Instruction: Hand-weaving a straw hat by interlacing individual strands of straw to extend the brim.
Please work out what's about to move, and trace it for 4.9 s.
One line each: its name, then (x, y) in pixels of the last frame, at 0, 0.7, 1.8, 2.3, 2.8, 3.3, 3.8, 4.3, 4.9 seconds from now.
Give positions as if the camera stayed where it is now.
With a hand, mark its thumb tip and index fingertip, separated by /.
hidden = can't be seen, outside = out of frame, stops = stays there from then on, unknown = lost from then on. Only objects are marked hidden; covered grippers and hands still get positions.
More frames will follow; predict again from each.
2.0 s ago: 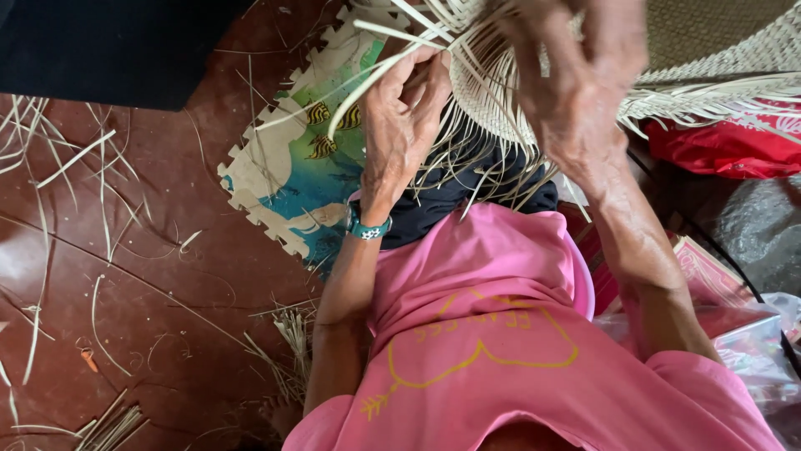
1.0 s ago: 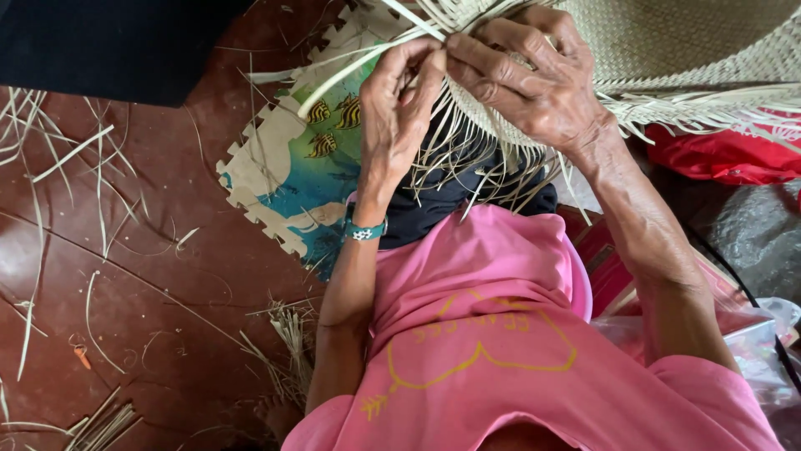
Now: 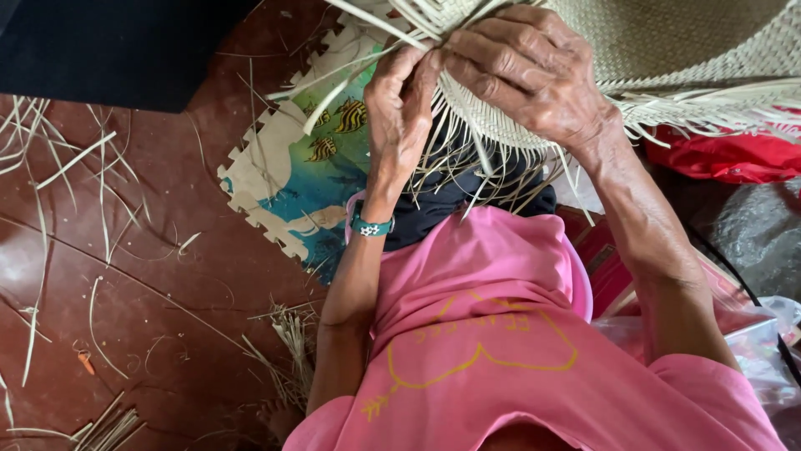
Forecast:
woven straw hat: (670, 35) (675, 37) (679, 36) (664, 35) (672, 34) (676, 36) (693, 30) (676, 11) outside
left hand: (442, 58)/(441, 50) (458, 72)/(454, 55) (466, 78)/(446, 61) (473, 54)/(458, 62) (459, 67)/(454, 49) (461, 65)/(457, 25) (466, 66)/(460, 40) (457, 76)/(446, 52) (422, 89)/(410, 63)
right hand: (459, 65)/(445, 53) (459, 52)/(468, 46) (479, 65)/(461, 45) (450, 127)/(434, 127) (444, 165)/(444, 123) (470, 67)/(483, 62) (510, 28)/(521, 1) (450, 59)/(428, 44) (408, 74)/(393, 38)

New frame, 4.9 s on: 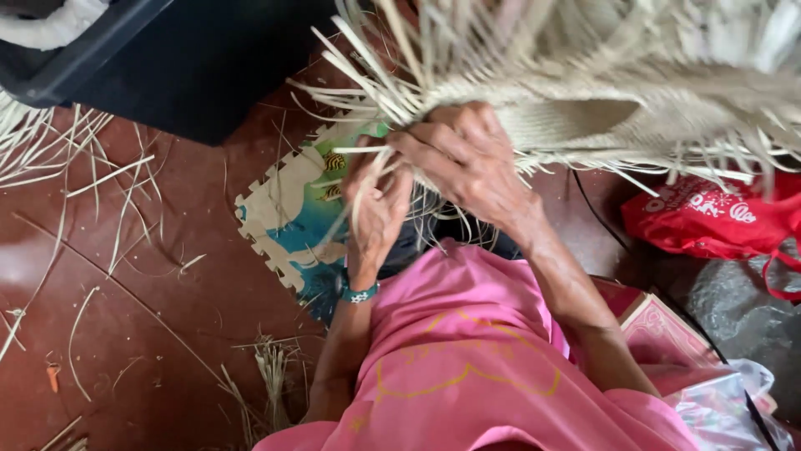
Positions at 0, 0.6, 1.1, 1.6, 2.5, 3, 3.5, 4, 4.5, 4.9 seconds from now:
woven straw hat: (588, 106) (498, 45) (495, 63) (485, 71) (463, 110) (468, 112) (472, 111) (482, 111) stops
left hand: (408, 168)/(402, 147) (371, 158)/(373, 150) (371, 172)/(371, 163) (359, 163)/(361, 158) (359, 159)/(363, 154) (366, 158)/(366, 150) (362, 164)/(369, 154) (365, 160)/(366, 156) (363, 160)/(366, 156) (365, 170)/(362, 152)
right hand: (398, 158)/(390, 131) (371, 156)/(360, 133) (440, 145)/(435, 139) (407, 129)/(412, 98) (382, 142)/(351, 135) (377, 147)/(350, 147) (371, 151)/(367, 154) (366, 135)/(356, 144) (376, 153)/(361, 160) (399, 138)/(361, 149)

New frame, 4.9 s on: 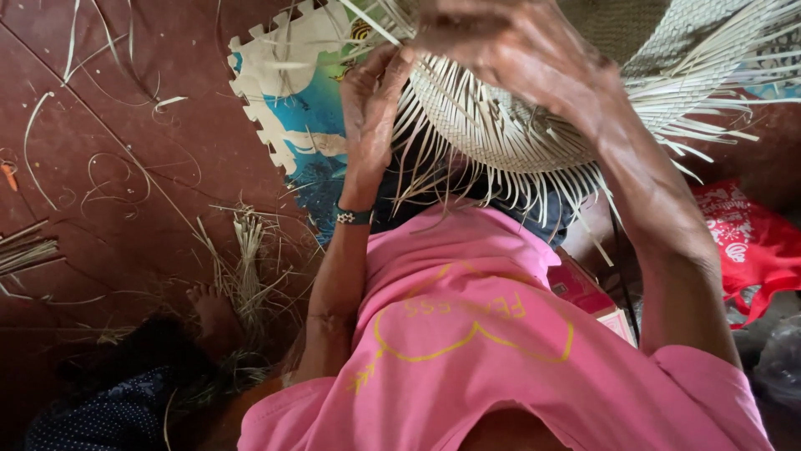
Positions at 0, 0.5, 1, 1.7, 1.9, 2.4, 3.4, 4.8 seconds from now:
woven straw hat: (601, 44) (602, 42) (615, 45) (616, 49) (610, 47) (603, 37) (597, 40) (624, 62)
left hand: (406, 80)/(405, 51) (415, 56)/(416, 41) (421, 54)/(421, 65) (432, 65)/(424, 48) (424, 63)/(417, 60) (399, 60)/(403, 58) (410, 83)/(405, 74) (418, 85)/(411, 75)
right hand: (464, 46)/(409, 46) (409, 29)/(403, 13) (468, 73)/(437, 60) (451, 48)/(424, 37) (444, 50)/(433, 47) (427, 88)/(435, 68) (426, 107)/(440, 84) (513, 25)/(502, 32)

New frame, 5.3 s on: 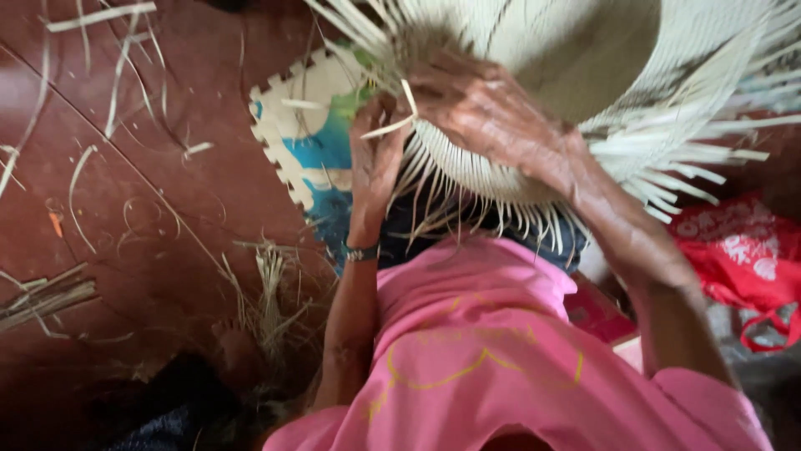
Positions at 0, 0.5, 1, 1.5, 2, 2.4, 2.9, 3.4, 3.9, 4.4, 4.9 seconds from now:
woven straw hat: (576, 65) (568, 48) (581, 53) (584, 62) (581, 61) (581, 59) stops
left hand: (412, 111)/(406, 114) (416, 137)/(413, 124) (427, 143)/(422, 133) (430, 139)/(424, 134) (431, 135)/(423, 129) (431, 135)/(426, 128) (430, 131)/(423, 129) (429, 134)/(423, 134) (428, 135)/(420, 129) (430, 135)/(424, 123) (424, 133)/(421, 120)
right hand: (430, 99)/(408, 102) (402, 122)/(394, 117) (416, 128)/(399, 128) (421, 123)/(416, 122) (421, 120)/(415, 117) (424, 118)/(416, 115) (420, 117)/(415, 113) stops

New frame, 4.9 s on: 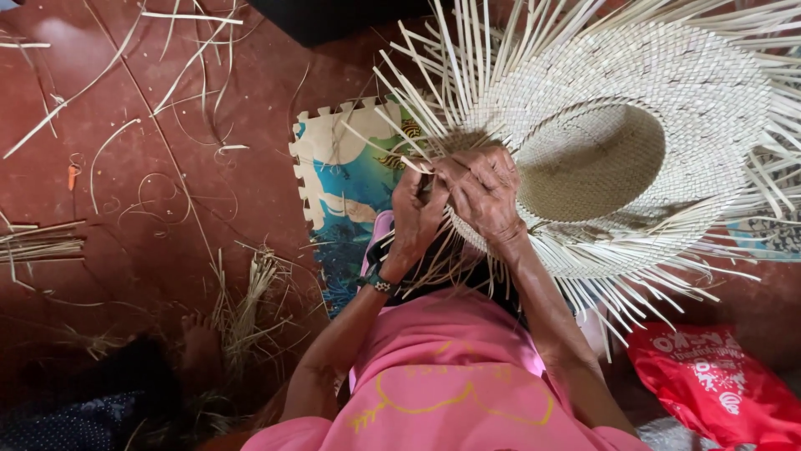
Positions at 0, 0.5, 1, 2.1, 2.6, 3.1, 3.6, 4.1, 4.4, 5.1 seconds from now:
left hand: (442, 182)/(443, 170) (443, 183)/(442, 173) (434, 183)/(436, 173) (447, 172)/(453, 170) (446, 162)/(444, 162) (447, 152)/(449, 152) (450, 150)/(450, 155) (452, 149)/(453, 148) (449, 153)/(449, 152) (462, 155)/(449, 147)
right hand: (440, 167)/(435, 162) (440, 166)/(434, 161) (446, 167)/(440, 160) (468, 190)/(449, 175) (451, 126)/(439, 133) (456, 148)/(455, 145) (452, 119)/(451, 133) (455, 148)/(454, 133) (470, 165)/(451, 153) (479, 153)/(459, 127)

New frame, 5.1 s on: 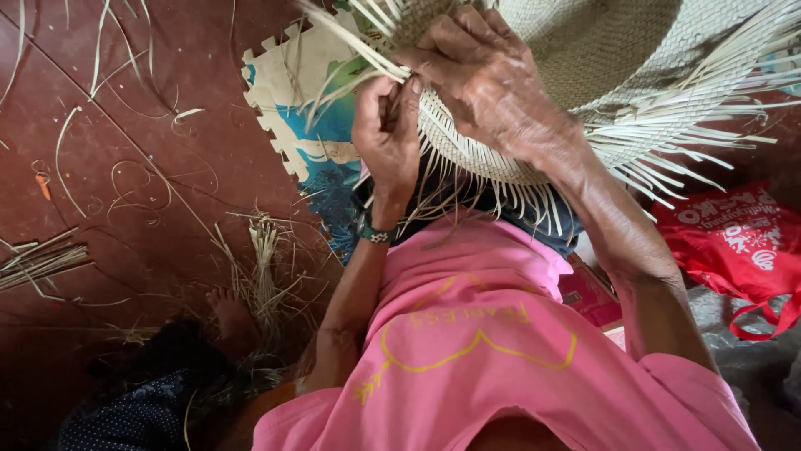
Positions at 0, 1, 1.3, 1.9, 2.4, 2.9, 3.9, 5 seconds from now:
woven straw hat: (591, 53) (584, 61) (588, 62) (592, 65) (582, 66) (590, 67) (582, 59) (583, 61)
left hand: (419, 87)/(402, 81) (399, 83)/(389, 91) (399, 94)/(391, 99) (323, 182)/(326, 172) (389, 85)/(384, 92) (414, 87)/(410, 92) (407, 80)/(403, 77) (408, 81)/(411, 76)
right hand: (435, 79)/(401, 56) (416, 125)/(432, 105) (419, 117)/(435, 105) (417, 110)/(434, 109) (413, 112)/(431, 101) (436, 75)/(443, 77) (450, 60)/(395, 29) (412, 47)/(395, 53)

